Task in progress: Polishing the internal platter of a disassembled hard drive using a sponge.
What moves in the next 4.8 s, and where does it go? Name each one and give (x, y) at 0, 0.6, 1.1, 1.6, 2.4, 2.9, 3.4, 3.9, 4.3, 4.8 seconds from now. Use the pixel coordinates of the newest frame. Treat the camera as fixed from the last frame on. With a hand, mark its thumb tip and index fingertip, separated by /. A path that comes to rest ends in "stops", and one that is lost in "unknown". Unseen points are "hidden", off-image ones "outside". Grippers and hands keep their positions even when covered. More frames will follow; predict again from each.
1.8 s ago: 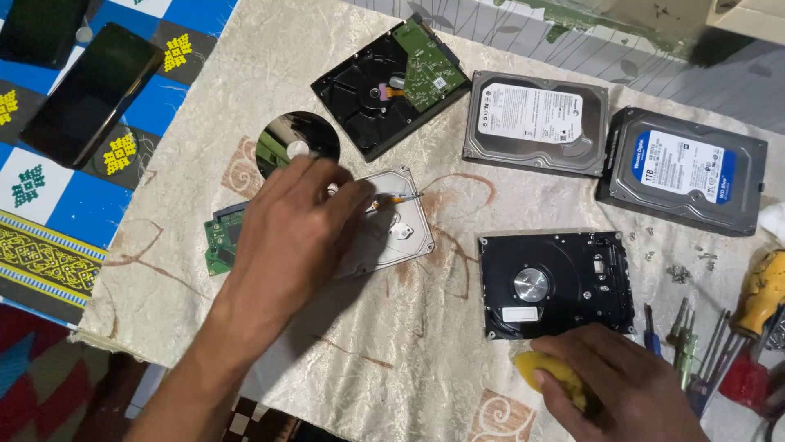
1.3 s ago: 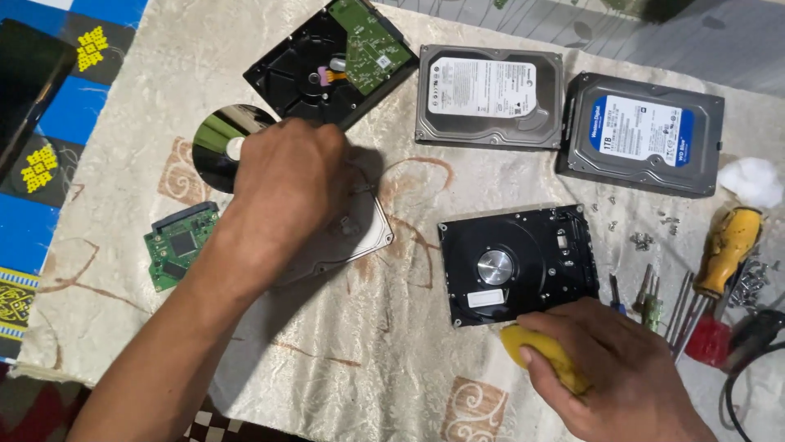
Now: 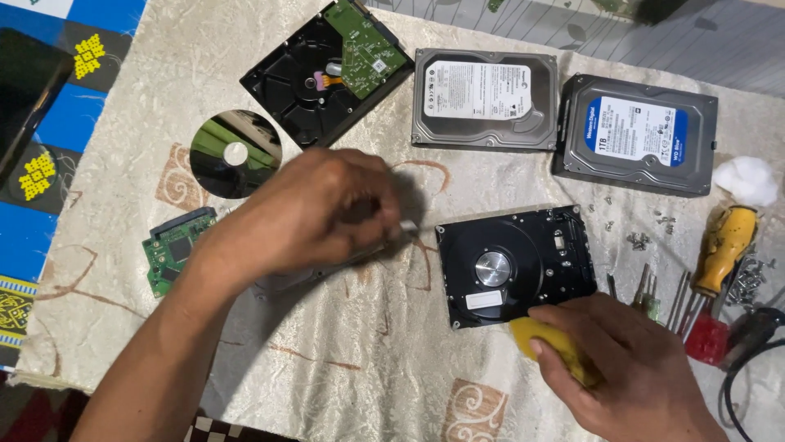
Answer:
yellow sponge: (549, 346) (574, 346) (573, 348) (574, 349) (575, 350) (574, 350) (577, 340) (505, 336) (502, 336) (517, 364)
small silver metal drive part: (408, 226) hidden hidden hidden hidden hidden hidden hidden (468, 318) (465, 302)
left hand: (399, 223)/(411, 227) (466, 313)/(453, 314) (455, 308)/(456, 306) (480, 310)/(466, 310) (487, 305)/(472, 307) (484, 321)/(472, 329) (478, 314)/(467, 302) (473, 295)/(456, 290) (443, 303)/(450, 302) (442, 290)/(417, 275)
right hand: (541, 343)/(540, 312) (560, 343)/(563, 310) (556, 343)/(559, 312) (558, 343)/(561, 313) (560, 345)/(562, 314) (556, 343)/(560, 316) (554, 343)/(565, 300) (475, 335)/(472, 313) (491, 321)/(487, 317) (488, 355)/(492, 347)

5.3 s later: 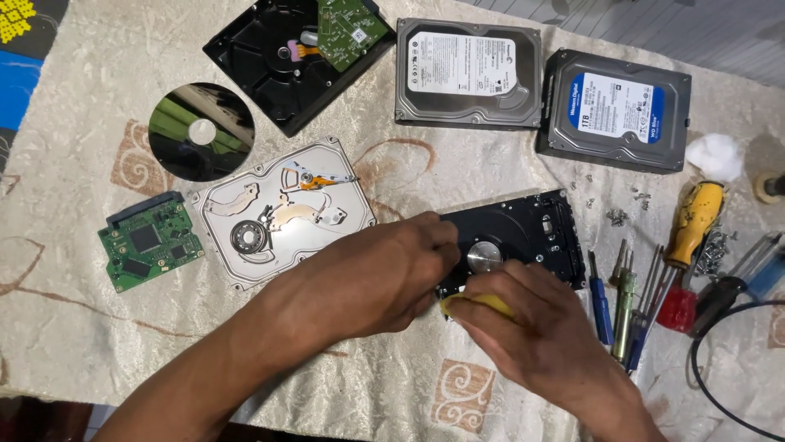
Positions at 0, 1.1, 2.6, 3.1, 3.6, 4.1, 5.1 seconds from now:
yellow sponge: (478, 308) (500, 330) (586, 271) (524, 259) (726, 264) (508, 287) (657, 275)
left hand: (434, 289)/(432, 284) (458, 306)/(459, 308) (309, 144)/(287, 161) (486, 341)/(495, 201) (448, 302)/(519, 186) (461, 290)/(526, 191) (464, 239)/(499, 268)
right hand: (459, 307)/(453, 303) (465, 322)/(460, 321) (564, 265)/(587, 241) (508, 270)/(519, 236) (730, 250)/(737, 240) (500, 283)/(507, 266) (621, 286)/(650, 195)

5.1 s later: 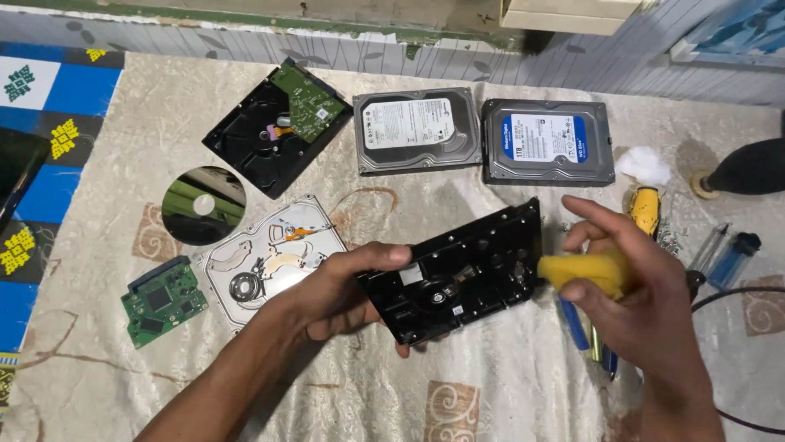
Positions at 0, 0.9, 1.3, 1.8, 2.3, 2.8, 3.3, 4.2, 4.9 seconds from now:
yellow sponge: (585, 273) (555, 272) (541, 283) (477, 272) (468, 266) (498, 287) (490, 264) (421, 328) (410, 293)
black hard drive base with spindle motor: (451, 273) (469, 255) (454, 271) (443, 277) (443, 274) (442, 274) (443, 280) (434, 278) (440, 275)
left hand: (406, 260)/(455, 285) (448, 322)/(402, 191) (420, 332)/(391, 215) (422, 322)/(391, 243) (417, 323)/(395, 223) (417, 327)/(400, 226) (415, 340)/(395, 231) (402, 336)/(391, 209) (407, 336)/(396, 209)
right hand: (555, 286)/(568, 206) (535, 251)/(534, 256) (517, 268)/(514, 267) (469, 279)/(477, 252) (461, 283)/(464, 262) (490, 301)/(477, 284) (503, 291)/(482, 260) (428, 323)/(422, 329) (407, 294)/(400, 286)

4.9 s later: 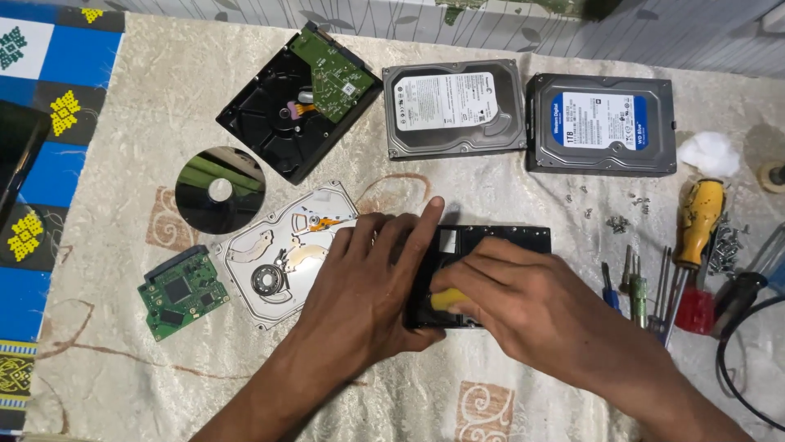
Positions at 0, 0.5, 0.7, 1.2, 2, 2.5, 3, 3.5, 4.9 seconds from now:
yellow sponge: (451, 300) hidden hidden hidden (415, 301) (424, 302) (431, 302) (457, 263) (567, 250)
left hand: (437, 335)/(435, 204) (410, 322)/(429, 205) (420, 322)/(427, 208) (412, 324)/(423, 202) (422, 334)/(407, 194) (420, 335)/(410, 193) (418, 336)/(413, 192) (450, 333)/(444, 196) (445, 336)/(443, 199)
right hand: (447, 300)/(440, 292) (422, 328)/(424, 338) (438, 323)/(435, 335) (430, 314)/(427, 314) (417, 313)/(399, 302) (451, 284)/(438, 277) (449, 281)/(412, 299) (490, 258)/(450, 243) (580, 274)/(574, 251)

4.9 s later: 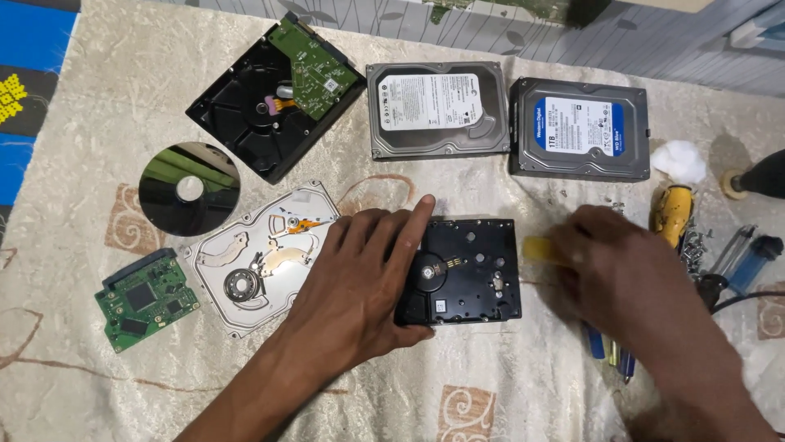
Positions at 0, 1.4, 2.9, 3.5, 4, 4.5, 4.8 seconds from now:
yellow sponge: (547, 252) (550, 338) (525, 286) (597, 242) (566, 273) (572, 268) (526, 287)
black hard drive base with spindle motor: (454, 271) (459, 267) (469, 248) (468, 252) (473, 256) (472, 256) (479, 260)
left hand: (428, 339)/(428, 200) (439, 330)/(427, 210) (452, 306)/(460, 191) (453, 315)/(453, 184) (450, 312)/(472, 195) (450, 313)/(468, 202) (450, 312)/(476, 209)
right hand: (559, 276)/(554, 253) (534, 333)/(534, 310) (524, 289)/(513, 259) (644, 279)/(602, 236) (562, 276)/(545, 252) (570, 281)/(567, 267) (525, 301)/(504, 284)

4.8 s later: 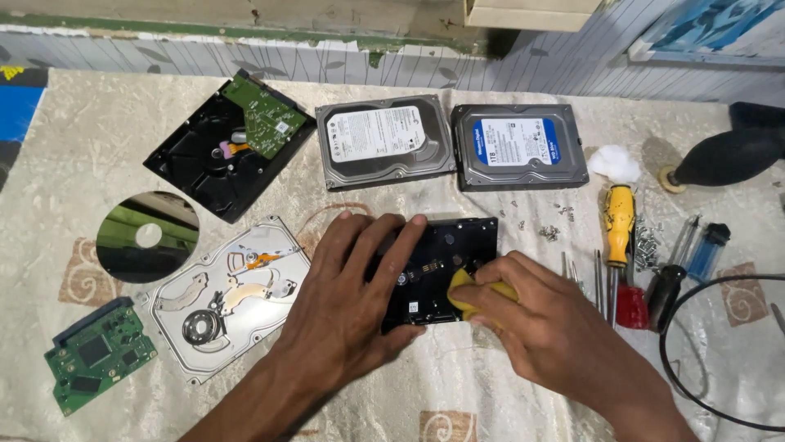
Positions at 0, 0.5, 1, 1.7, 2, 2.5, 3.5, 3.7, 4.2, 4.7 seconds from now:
yellow sponge: (478, 293) (461, 316) (427, 332) (487, 306) (476, 256) (495, 265) (487, 259) (439, 299) (487, 273) (463, 275)
black hard drive base with spindle motor: (432, 273) (437, 275) (436, 277) (433, 274) (433, 275) (439, 275) (439, 277) stops
left hand: (415, 332)/(416, 222) (418, 334)/(422, 227) (428, 316)/(420, 231) (420, 334)/(418, 222) stops
right hand: (481, 308)/(455, 293) (470, 318)/(449, 314) (419, 342)/(414, 320) (494, 324)/(468, 305) (465, 268)/(467, 228) (489, 271)/(490, 240) (473, 247)/(489, 239) (427, 269)/(433, 258) (467, 263)/(481, 253) (453, 271)/(458, 257)

